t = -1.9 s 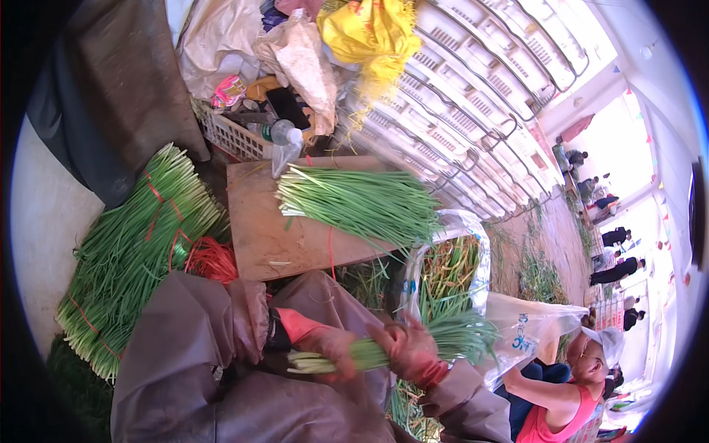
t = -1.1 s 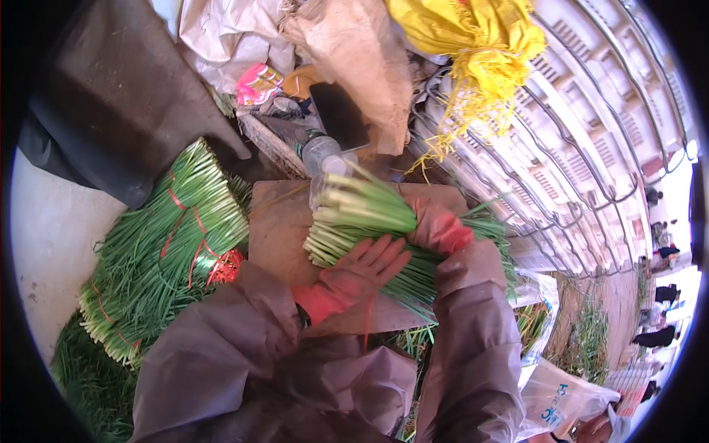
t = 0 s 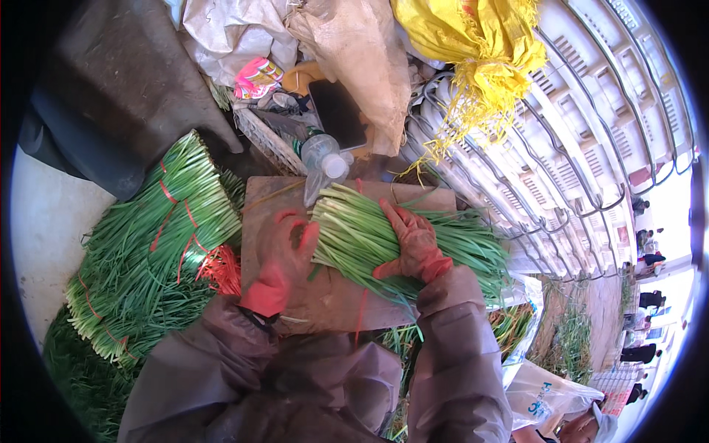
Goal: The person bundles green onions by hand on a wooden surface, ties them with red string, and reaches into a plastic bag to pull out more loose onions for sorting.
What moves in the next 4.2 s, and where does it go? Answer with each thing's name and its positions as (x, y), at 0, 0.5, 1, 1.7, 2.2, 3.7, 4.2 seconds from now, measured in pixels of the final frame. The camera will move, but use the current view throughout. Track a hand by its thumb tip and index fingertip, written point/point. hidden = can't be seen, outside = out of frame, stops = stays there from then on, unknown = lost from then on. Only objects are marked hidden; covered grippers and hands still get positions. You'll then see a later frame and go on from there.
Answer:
large bundle of green onions: (399, 241) (400, 241) (402, 239) (403, 239) (396, 244) (396, 278) (414, 269)
red tying string: (361, 310) (361, 310) (361, 310) (361, 310) (361, 310) (361, 310) (351, 297)
left hand: (315, 233)/(305, 216) (328, 229)/(319, 209) (342, 232)/(334, 220) (348, 235)/(341, 226) (213, 378)/(214, 377) (368, 271)/(383, 249) (352, 277)/(378, 226)

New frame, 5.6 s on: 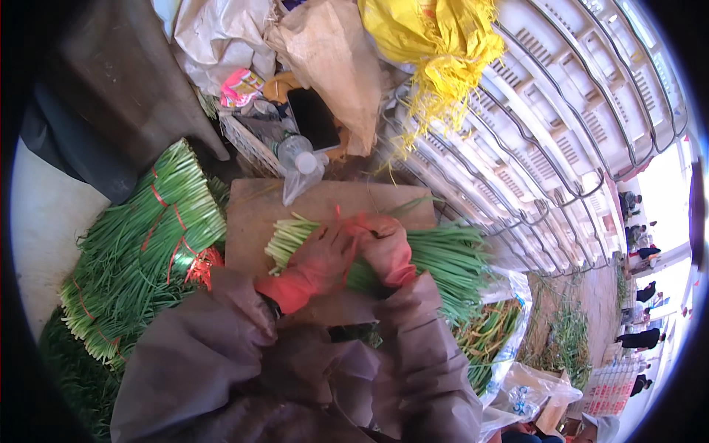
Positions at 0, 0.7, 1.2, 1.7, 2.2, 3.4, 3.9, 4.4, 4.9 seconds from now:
large bundle of green onions: (382, 257) (373, 261) (373, 262) (377, 294) (372, 292) stops
red tying string: (352, 241) (358, 247) (362, 251) (347, 273) (344, 272) (344, 273) (344, 275) (339, 278) (342, 273)
left hand: (344, 267)/(351, 236) (359, 254)/(357, 248) (353, 266)/(353, 256) (345, 280)/(341, 278) (343, 278)/(339, 275) (343, 275)/(342, 270) (344, 270)/(344, 264) (342, 271)/(338, 269) (340, 267)/(337, 265)
right hand: (353, 236)/(352, 232) (344, 216)/(356, 218) (347, 231)/(346, 229) (351, 269)/(354, 266) (350, 268)/(347, 265) (351, 271)/(340, 262) (348, 269)/(339, 262) (346, 266)/(337, 259) (349, 263)/(341, 259)

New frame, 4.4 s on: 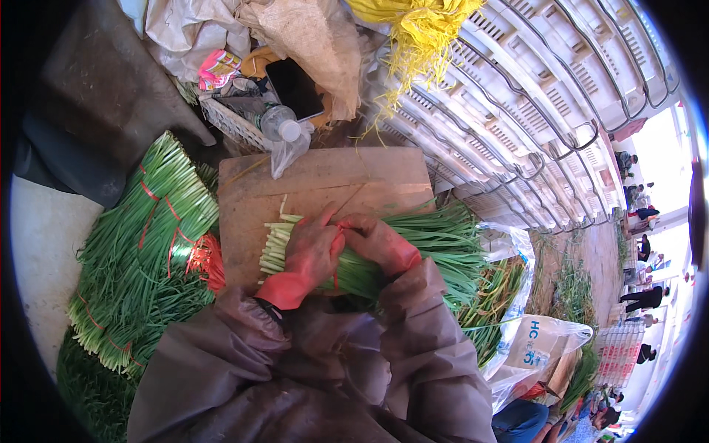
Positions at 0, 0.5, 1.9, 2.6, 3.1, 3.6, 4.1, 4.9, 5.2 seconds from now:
large bundle of green onions: (371, 256) (371, 256) (381, 253) (368, 260) (377, 229) (383, 256) (497, 170) (451, 174) (411, 184)
red tying string: (337, 246) (339, 240) (344, 248) (354, 284) (345, 237) (347, 224) (353, 197) hidden hidden
left hand: (340, 238)/(336, 237) (338, 235)/(334, 233) (350, 269)/(344, 217) (352, 282)/(364, 251) (346, 196)/(348, 193) (347, 278)/(339, 282) (324, 218)/(335, 246) (326, 191)/(337, 210) (320, 186)/(335, 202)
right hand: (344, 234)/(334, 227) (346, 230)/(338, 227) (349, 231)/(353, 231) (360, 282)/(357, 287) (351, 283)/(349, 273) (431, 281)/(408, 251) (480, 246)/(470, 218) (434, 227)/(434, 222) (448, 231)/(444, 224)

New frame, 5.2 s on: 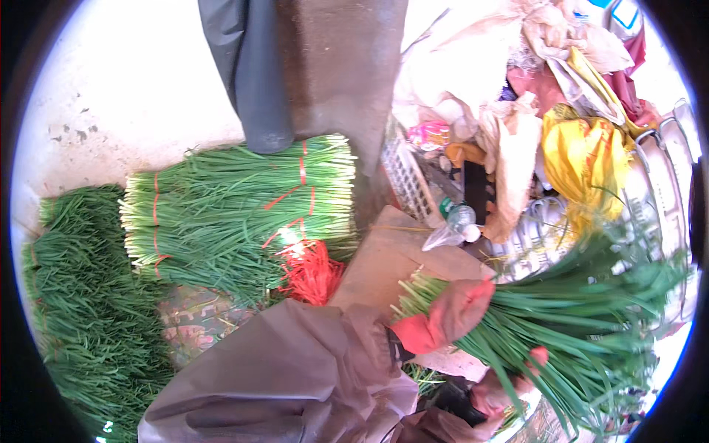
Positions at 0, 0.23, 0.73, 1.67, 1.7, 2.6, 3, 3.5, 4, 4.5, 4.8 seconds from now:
large bundle of green onions: (532, 316) (473, 330) (437, 318) (433, 321) (433, 321) (438, 325) (429, 337) stops
left hand: (491, 289)/(483, 301) (487, 294)/(483, 305) (446, 323)/(449, 317) (442, 336)/(437, 331) (440, 331)/(436, 327) (405, 338)/(436, 299) (406, 329)/(423, 309) (391, 349)/(408, 336) (384, 313)/(391, 300) (392, 316)/(382, 307) (331, 245)/(328, 243)
right hand: (526, 353)/(524, 348) (458, 371)/(455, 363) (455, 355)/(454, 320) (470, 331)/(463, 329) (475, 329)/(467, 326) (433, 342)/(429, 341) (413, 352)/(396, 355) (424, 353)/(405, 355) (410, 355)/(394, 359) (403, 354)/(389, 357) (401, 355)/(388, 357)

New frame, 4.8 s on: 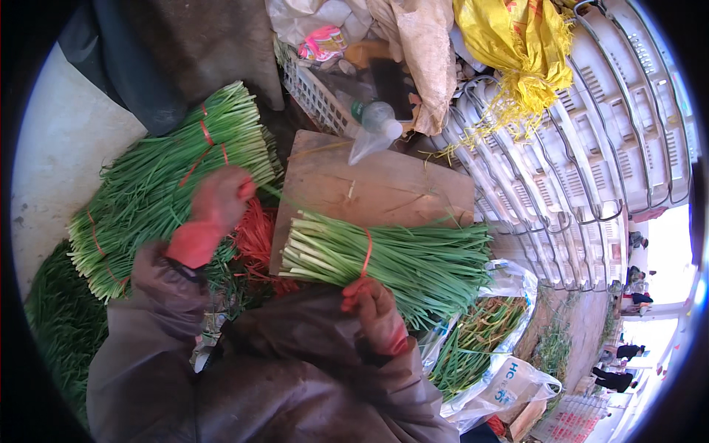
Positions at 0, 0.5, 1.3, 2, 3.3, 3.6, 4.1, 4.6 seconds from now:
large bundle of green onions: (385, 259) (383, 252) (398, 230) (407, 237) (415, 229) (401, 234) (401, 234) (421, 238)
red tying string: (367, 254) (370, 241) (377, 223) (378, 230) (404, 254) (401, 247) (400, 248) (409, 277)
left hand: (248, 196)/(245, 194) (240, 299)/(243, 280) (360, 224)/(368, 196) (353, 226)/(355, 199) (357, 290)/(378, 281) (359, 275)/(387, 284) (353, 270)/(382, 285) (404, 335)/(407, 288)
right hand: (361, 288)/(349, 294) (378, 260)/(360, 271) (395, 186)/(380, 191) (367, 272)/(364, 267) (399, 291)/(406, 266) (424, 311)/(423, 288) (363, 389)/(358, 385) (398, 308)/(420, 282)

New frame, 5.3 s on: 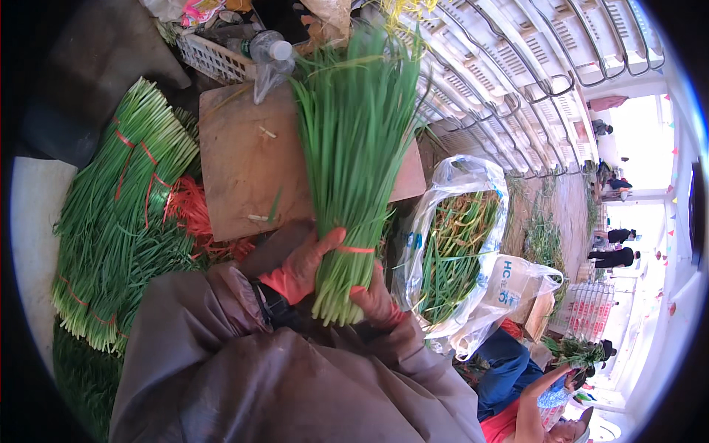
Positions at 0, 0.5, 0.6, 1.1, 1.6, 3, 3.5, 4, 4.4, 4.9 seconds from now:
large bundle of green onions: (352, 183) (358, 201) (357, 204) (363, 203) (366, 195) (118, 155) (32, 208) (87, 158) (82, 154) (82, 154)
red tying string: (354, 249) (359, 240) (356, 240) (360, 241) (360, 242) hidden (55, 169) (99, 126) stops
left hand: (341, 227)/(368, 229) (342, 235)/(373, 248) (346, 237)/(375, 245) (355, 240)/(376, 234) (350, 243)/(369, 237) (259, 342)/(252, 208) unknown
right hand: (362, 289)/(351, 245) (377, 286)/(357, 267) (380, 288)/(376, 268) (349, 323)/(350, 316) (377, 268)/(400, 239) (590, 184)/(624, 152) (427, 192)/(428, 174) (397, 248)/(396, 237) (398, 283)/(401, 267) (403, 318)/(406, 305)

